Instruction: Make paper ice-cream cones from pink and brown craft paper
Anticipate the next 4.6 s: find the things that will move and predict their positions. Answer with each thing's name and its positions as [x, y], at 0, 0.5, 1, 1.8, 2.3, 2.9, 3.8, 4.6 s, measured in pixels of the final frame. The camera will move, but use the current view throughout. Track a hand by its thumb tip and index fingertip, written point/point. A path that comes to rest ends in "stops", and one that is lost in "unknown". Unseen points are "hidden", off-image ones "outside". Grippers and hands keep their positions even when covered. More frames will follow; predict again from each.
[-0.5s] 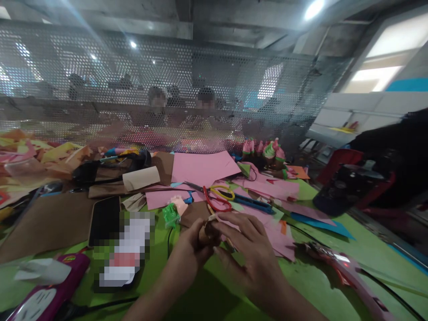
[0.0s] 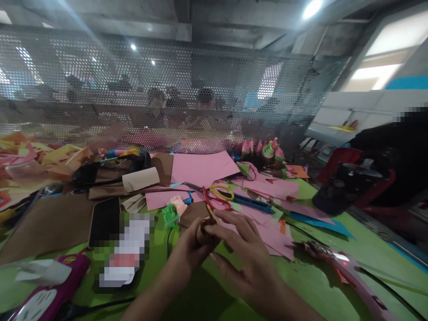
left hand: [221, 242]/[216, 227] [216, 252]/[214, 226] [222, 238]/[217, 221] [219, 237]/[216, 229] [221, 251]/[218, 233] [217, 255]/[217, 228] [218, 244]/[217, 226] [214, 249]/[216, 224]
right hand: [219, 250]/[208, 230] [216, 253]/[208, 235] [221, 244]/[211, 225] [223, 248]/[214, 237] [221, 250]/[215, 244] [216, 253]/[209, 239] [218, 248]/[212, 233] [213, 257]/[206, 238]

